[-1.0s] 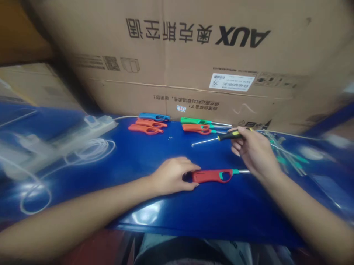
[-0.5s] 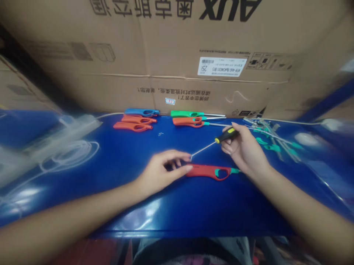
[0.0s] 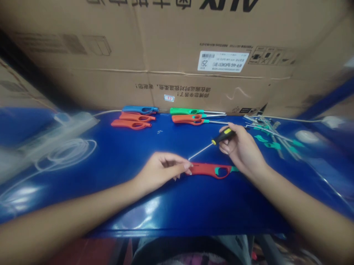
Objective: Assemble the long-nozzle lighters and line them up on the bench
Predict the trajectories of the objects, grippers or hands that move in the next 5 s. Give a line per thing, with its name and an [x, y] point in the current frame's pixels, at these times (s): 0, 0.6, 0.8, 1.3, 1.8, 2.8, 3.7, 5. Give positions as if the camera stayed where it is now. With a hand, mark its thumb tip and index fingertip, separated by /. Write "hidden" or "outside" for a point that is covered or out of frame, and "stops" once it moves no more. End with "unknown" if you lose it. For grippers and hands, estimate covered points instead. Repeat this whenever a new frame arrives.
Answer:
black and yellow screwdriver: [217, 140] [214, 144] [214, 144] [219, 140] [218, 141] [219, 144] [215, 148] [230, 140]
red long-nozzle lighter: [210, 170] [210, 170] [210, 170] [210, 170] [210, 170] [208, 170] [207, 169] [223, 164]
left hand: [191, 165]/[192, 167] [191, 162]/[192, 168] [192, 164]/[192, 167] [192, 164]/[191, 167] [193, 165]/[192, 169] [192, 178]/[197, 160] [190, 177]/[196, 163] [210, 176]/[212, 161]
right hand: [226, 123]/[223, 131] [223, 125]/[220, 134] [223, 124]/[220, 134] [231, 120]/[226, 130] [228, 121]/[224, 131] [210, 157]/[226, 124] [206, 161]/[219, 129] [222, 138]/[216, 131]

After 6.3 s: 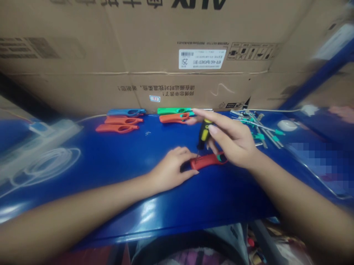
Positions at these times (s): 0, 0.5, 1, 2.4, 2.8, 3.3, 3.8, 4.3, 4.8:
black and yellow screwdriver: [203, 138] [205, 139] [211, 140] [204, 139] [206, 140] [209, 144] [207, 145] [203, 147] [215, 147]
right hand: [211, 131]/[192, 119] [204, 136]/[195, 126] [204, 136]/[200, 131] [206, 133]/[196, 128] [203, 138]/[197, 131] [200, 146]/[194, 136] [212, 139]/[192, 126] [211, 141]/[190, 132] [203, 138]/[195, 138]

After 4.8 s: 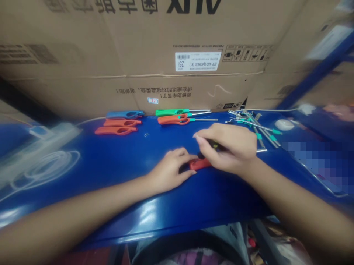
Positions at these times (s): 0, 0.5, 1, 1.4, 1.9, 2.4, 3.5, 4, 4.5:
black and yellow screwdriver: [210, 147] [212, 147] [266, 102] [258, 104] [259, 108] [244, 120] hidden hidden hidden
red long-nozzle lighter: [204, 163] [200, 164] [200, 151] [177, 129] [176, 126] stops
red lighter shell half: [116, 131] [116, 131] [116, 131] [116, 131] [116, 131] [116, 131] [118, 130] [123, 130] [119, 128]
left hand: [195, 171]/[198, 161] [195, 170]/[197, 164] [181, 157]/[186, 149] [165, 135]/[167, 131] [165, 131]/[165, 128] [165, 130]/[165, 125] [128, 138]/[131, 131] [126, 136]/[128, 136] [123, 131]/[123, 135]
right hand: [198, 139]/[190, 139] [195, 153]/[183, 138] [222, 103]/[229, 107] [238, 103]/[245, 105] [241, 114]/[236, 109] [237, 127]/[228, 123] [216, 132]/[217, 122] [209, 138]/[208, 133] [207, 138]/[206, 131]

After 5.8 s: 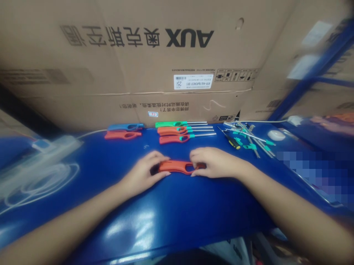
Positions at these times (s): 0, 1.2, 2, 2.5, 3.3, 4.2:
red lighter shell half: [178, 166] [189, 191] [185, 177] [177, 169] [175, 171] [174, 171]
red lighter shell half: [178, 169] [181, 167] [170, 158] stops
metal nozzle tube with green tip: hidden hidden hidden [246, 131] [196, 144] [193, 161]
left hand: [169, 172]/[172, 160] [169, 173]/[174, 171] [165, 171]/[167, 168] [158, 169]/[161, 167] [162, 178]/[173, 168] [165, 174]/[168, 169]
right hand: [191, 176]/[200, 171] [204, 177]/[215, 178] [212, 142]/[218, 145] [251, 139]/[248, 135] [198, 149]/[198, 148] [192, 164]/[190, 164]

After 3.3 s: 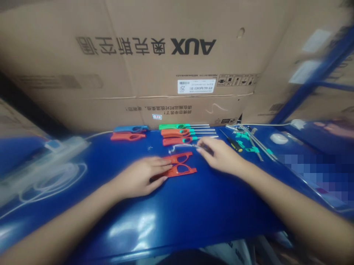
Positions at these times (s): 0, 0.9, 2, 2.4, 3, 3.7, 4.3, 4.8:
metal nozzle tube with green tip: [198, 146] [195, 162] [193, 170] [193, 169] [193, 174] [196, 173] stops
left hand: [165, 178]/[175, 169] [169, 174]/[171, 169] [169, 173]/[176, 168] [167, 171]/[174, 167] [168, 172]/[173, 171] [166, 178]/[174, 173] [171, 180]/[177, 174] [171, 181]/[179, 175]
right hand: [200, 150]/[200, 150] [195, 165]/[193, 165] [195, 170]/[194, 172] [196, 170]/[193, 170] [198, 176]/[192, 177] [198, 172]/[197, 173] [192, 176]/[188, 175] [193, 176]/[193, 176]

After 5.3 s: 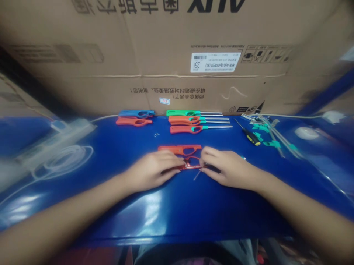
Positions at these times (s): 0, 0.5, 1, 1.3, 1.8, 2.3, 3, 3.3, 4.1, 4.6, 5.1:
metal nozzle tube with green tip: [206, 166] [209, 166] [209, 167] [209, 164] [208, 165] [208, 167] [206, 166] [206, 165] [223, 165] stops
small green plastic trigger: hidden hidden hidden hidden hidden hidden hidden hidden hidden [259, 127] [208, 152]
right hand: [203, 169]/[203, 168] [204, 169]/[204, 168] [206, 171]/[204, 170] [208, 163]/[205, 164] [208, 164]/[211, 167] [202, 169]/[200, 169] [203, 168]/[199, 166] [202, 168]/[198, 167] [243, 133]/[237, 126] [261, 137]/[255, 130] [212, 155]/[207, 149]

